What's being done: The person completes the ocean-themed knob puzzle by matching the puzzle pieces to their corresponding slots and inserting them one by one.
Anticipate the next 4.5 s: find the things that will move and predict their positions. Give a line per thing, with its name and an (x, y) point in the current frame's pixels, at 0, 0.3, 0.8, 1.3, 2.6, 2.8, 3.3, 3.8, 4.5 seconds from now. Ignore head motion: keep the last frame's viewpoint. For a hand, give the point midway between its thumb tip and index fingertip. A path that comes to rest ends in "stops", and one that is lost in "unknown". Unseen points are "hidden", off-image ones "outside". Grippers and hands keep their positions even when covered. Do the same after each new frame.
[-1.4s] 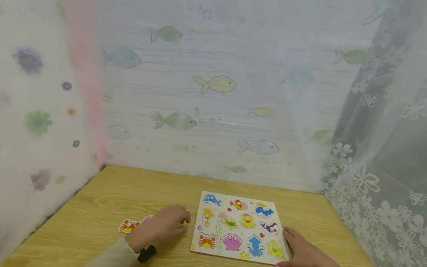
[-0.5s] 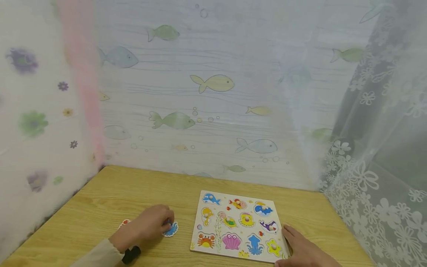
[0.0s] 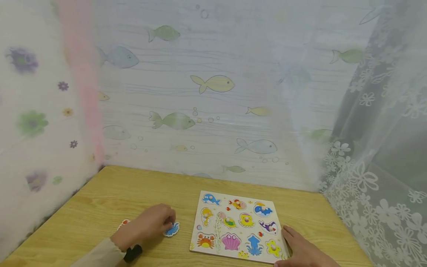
blue squid puzzle piece: (171, 228) (180, 227) (194, 230) (205, 235) (245, 246) (248, 248) (253, 248) stops
left hand: (172, 224) (180, 223) (194, 225) (206, 229) (246, 242) (248, 244) (253, 245) stops

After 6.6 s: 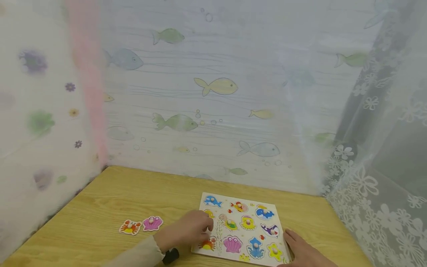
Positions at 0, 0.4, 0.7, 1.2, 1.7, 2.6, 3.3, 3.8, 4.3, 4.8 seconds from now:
pink shell puzzle piece: (153, 223) (153, 223) (153, 223) (153, 223) (153, 223) (159, 221) (186, 223) (204, 230) (217, 237) (228, 242)
left hand: (208, 234) (192, 230) (178, 225) (161, 222) (154, 222) (159, 219) (185, 221) (203, 228) (216, 235) (226, 239)

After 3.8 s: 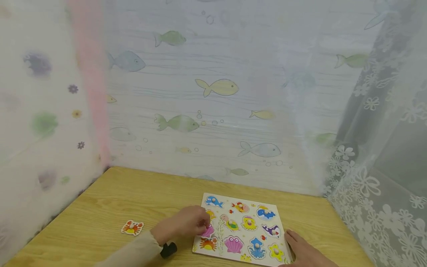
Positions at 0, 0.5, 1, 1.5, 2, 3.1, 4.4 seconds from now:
pink shell puzzle piece: (205, 231) (218, 238) (229, 242) (233, 245) stops
left hand: (204, 228) (217, 235) (227, 239) (231, 243) (233, 243) (233, 243) (219, 237)

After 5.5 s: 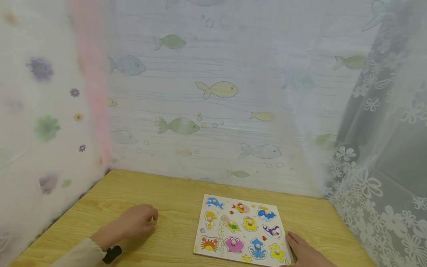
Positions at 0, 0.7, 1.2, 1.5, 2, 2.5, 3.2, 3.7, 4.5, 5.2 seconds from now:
orange crab puzzle piece: (134, 231) (134, 231) (135, 230) (135, 230) (136, 230) (143, 229) (166, 227) (185, 231) (209, 242) (210, 244)
left hand: (155, 225) (137, 227) (135, 228) (136, 229) (136, 228) (143, 226) (166, 225) (184, 228) (203, 238) (208, 242)

